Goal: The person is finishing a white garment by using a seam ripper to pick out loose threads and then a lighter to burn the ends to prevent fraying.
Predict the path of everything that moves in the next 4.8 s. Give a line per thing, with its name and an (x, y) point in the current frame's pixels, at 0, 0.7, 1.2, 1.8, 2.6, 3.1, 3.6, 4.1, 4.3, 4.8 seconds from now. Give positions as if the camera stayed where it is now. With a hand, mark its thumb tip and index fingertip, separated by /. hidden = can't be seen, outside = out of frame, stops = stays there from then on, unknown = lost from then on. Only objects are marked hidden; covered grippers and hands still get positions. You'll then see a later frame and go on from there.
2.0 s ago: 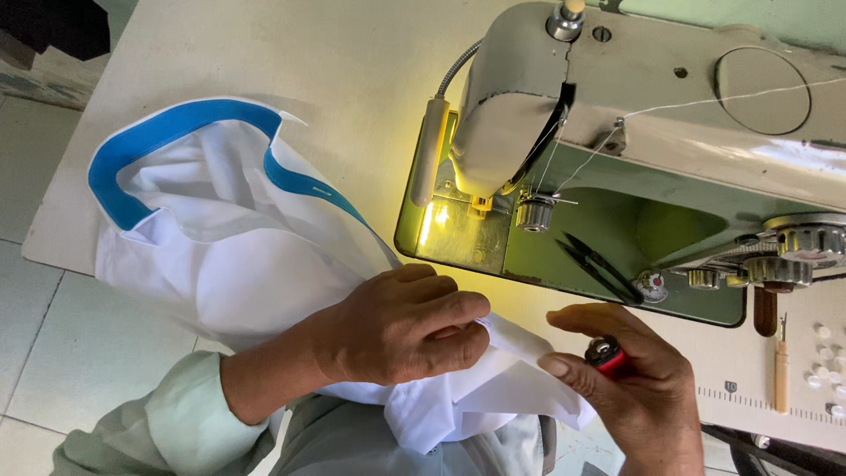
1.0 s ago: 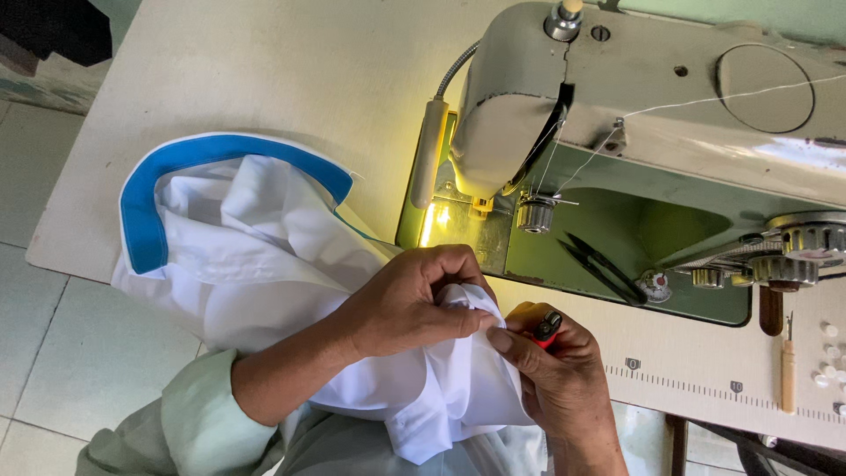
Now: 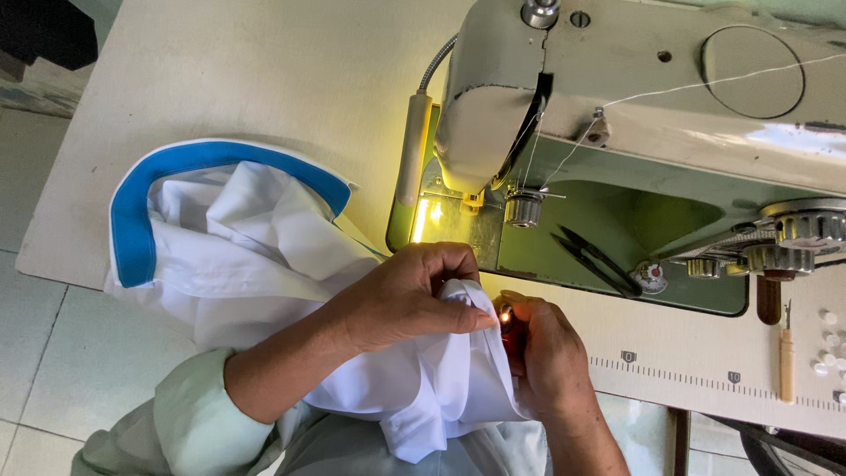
white shirt with blue collar: (304, 288) (302, 289) (295, 287) (287, 277) (297, 282) (294, 286) (304, 289) stops
red lighter: (510, 336) (525, 316) (610, 363) (566, 356) (587, 336) (545, 319) (539, 310) (535, 313) (524, 318) (515, 324)
left hand: (492, 329)/(469, 310) (490, 332)/(477, 314) (459, 301)/(477, 298) (455, 314)/(476, 291) (474, 296)/(467, 313) (418, 252)/(446, 256) (478, 305)/(470, 292) (484, 315)/(475, 292) (483, 315)/(465, 293) (483, 318)/(465, 296)
right hand: (515, 321)/(534, 338) (513, 331)/(508, 334) (553, 374)/(558, 370) (508, 355)/(515, 352) (511, 345)/(533, 299) (494, 316)/(511, 304) (479, 320)/(512, 332) (541, 288)/(528, 325) (538, 303)/(525, 325) (511, 307)/(533, 328)

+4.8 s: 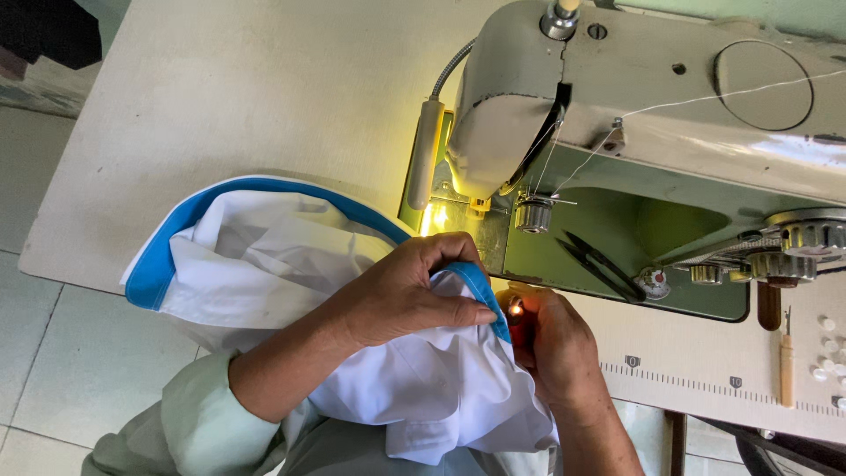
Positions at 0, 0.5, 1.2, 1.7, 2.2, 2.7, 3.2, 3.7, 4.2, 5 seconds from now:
white shirt with blue collar: (317, 296) (317, 294) (312, 296) (314, 295) (325, 300) (334, 299) (335, 296) (335, 298) (334, 300) (321, 300)
red lighter: (520, 328) (516, 336) (604, 348) (547, 344) (557, 336) (553, 319) (544, 319) (525, 327) (528, 335) (583, 329)
left hand: (492, 322)/(474, 300) (491, 321)/(473, 299) (473, 323)/(492, 319) (471, 297)/(476, 310) (491, 340)/(478, 315) (499, 320)/(475, 301) (498, 315)/(479, 298) (496, 321)/(481, 303) (495, 322)/(479, 303) (493, 298)/(474, 318)
right hand: (515, 311)/(538, 332) (511, 335)/(528, 347) (545, 361)/(565, 357) (491, 347)/(498, 337) (502, 346)/(516, 344) (556, 287)/(532, 329) (548, 285)/(534, 337) (533, 304)/(529, 324) (535, 317)/(524, 334) (527, 335)/(533, 313)

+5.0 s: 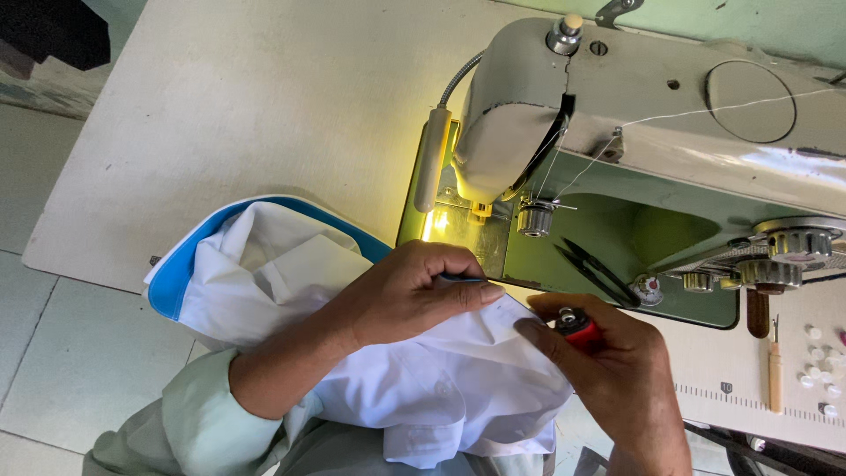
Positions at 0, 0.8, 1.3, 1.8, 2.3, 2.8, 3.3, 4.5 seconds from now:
white shirt with blue collar: (328, 296) (325, 294) (338, 299) (342, 303) (340, 300) (341, 302) (356, 347) (336, 299)
red lighter: (580, 331) (593, 341) (580, 342) (571, 331) (534, 320) (521, 332) (563, 350) (603, 359)
left hand: (496, 297)/(477, 317) (487, 306)/(505, 311) (507, 310)/(514, 290) (514, 325)/(498, 315) (505, 336)/(481, 318) (505, 346)/(486, 326) (490, 308)/(467, 296) (523, 332)/(503, 313)
right hand: (526, 336)/(532, 314) (533, 343)/(545, 333) (526, 327)/(538, 308) (514, 340)/(522, 322) (541, 284)/(535, 335) (522, 322)/(526, 342) (513, 389)/(518, 354) (539, 346)/(544, 339)

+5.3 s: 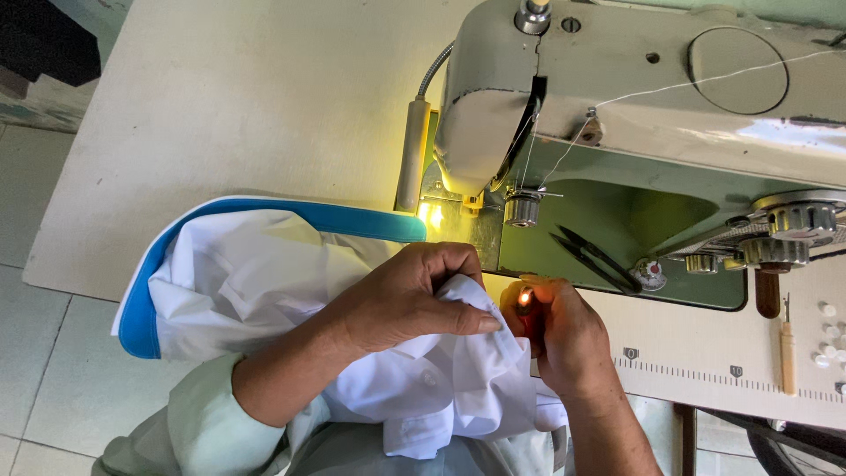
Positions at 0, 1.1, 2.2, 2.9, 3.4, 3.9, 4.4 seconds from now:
white shirt with blue collar: (320, 304) (334, 365) (317, 306) (323, 308) (323, 304) (323, 303) (341, 332)
red lighter: (531, 320) (586, 336) (596, 355) (548, 325) (539, 324) (535, 340) (566, 342)
left hand: (495, 331)/(463, 310) (431, 291)/(447, 227) (508, 347)/(479, 323) (509, 341)/(483, 313) (506, 341)/(476, 312) (504, 337)/(474, 309) (465, 298)/(452, 281)
right hand: (536, 303)/(530, 327) (528, 350)/(535, 341) (524, 347)/(528, 338) (547, 313)/(544, 345) (536, 327)/(543, 344) (532, 315)/(551, 346) (513, 364)/(516, 360)

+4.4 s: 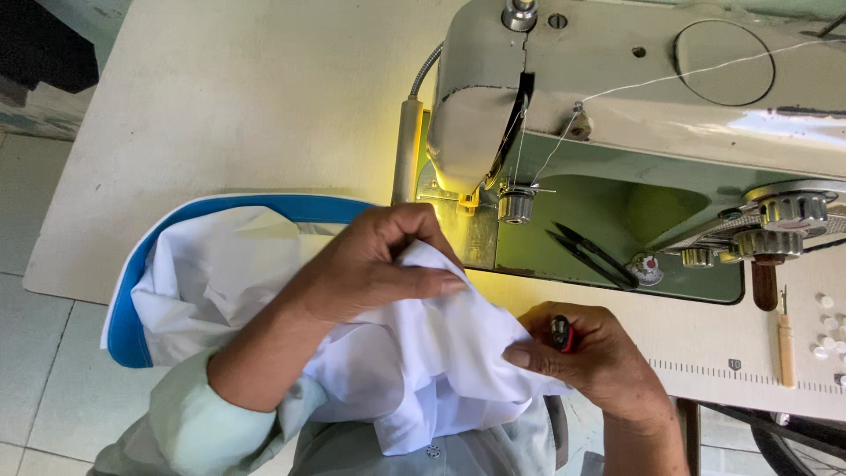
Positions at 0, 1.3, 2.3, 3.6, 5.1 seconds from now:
white shirt with blue collar: (338, 331) (338, 343) (322, 302) (323, 299) (324, 307)
red lighter: (563, 337) (591, 332) (585, 340) (527, 335) (605, 353)
left hand: (459, 294)/(447, 278) (462, 270)/(487, 286) (514, 325)/(499, 304) (505, 331)/(466, 311) (516, 337)/(529, 310)
right hand: (510, 360)/(514, 356) (535, 353)/(529, 310) (526, 335)/(526, 324) (516, 345)/(523, 304) (537, 359)/(542, 323)

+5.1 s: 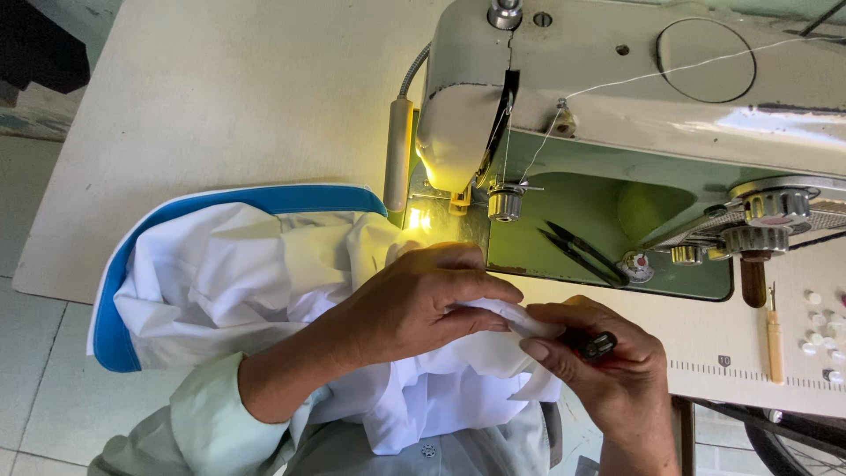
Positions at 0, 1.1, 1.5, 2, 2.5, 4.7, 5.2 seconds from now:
white shirt with blue collar: (315, 304) (326, 299) (325, 298) (323, 299) (323, 299) (292, 302) (325, 268)
red lighter: (595, 348) (578, 307) (535, 319) (525, 326) (526, 335) (692, 331) (692, 331)
left hand: (506, 332)/(519, 305) (503, 330)/(491, 315) (504, 329)/(486, 311) (503, 327)/(484, 307) (498, 320)/(480, 302) (148, 71)/(127, 54) (174, 22)/(168, 23)
right hand: (528, 355)/(533, 318) (563, 326)/(532, 319) (542, 286)/(525, 333) (535, 322)/(530, 330) (531, 322)/(538, 344) unknown

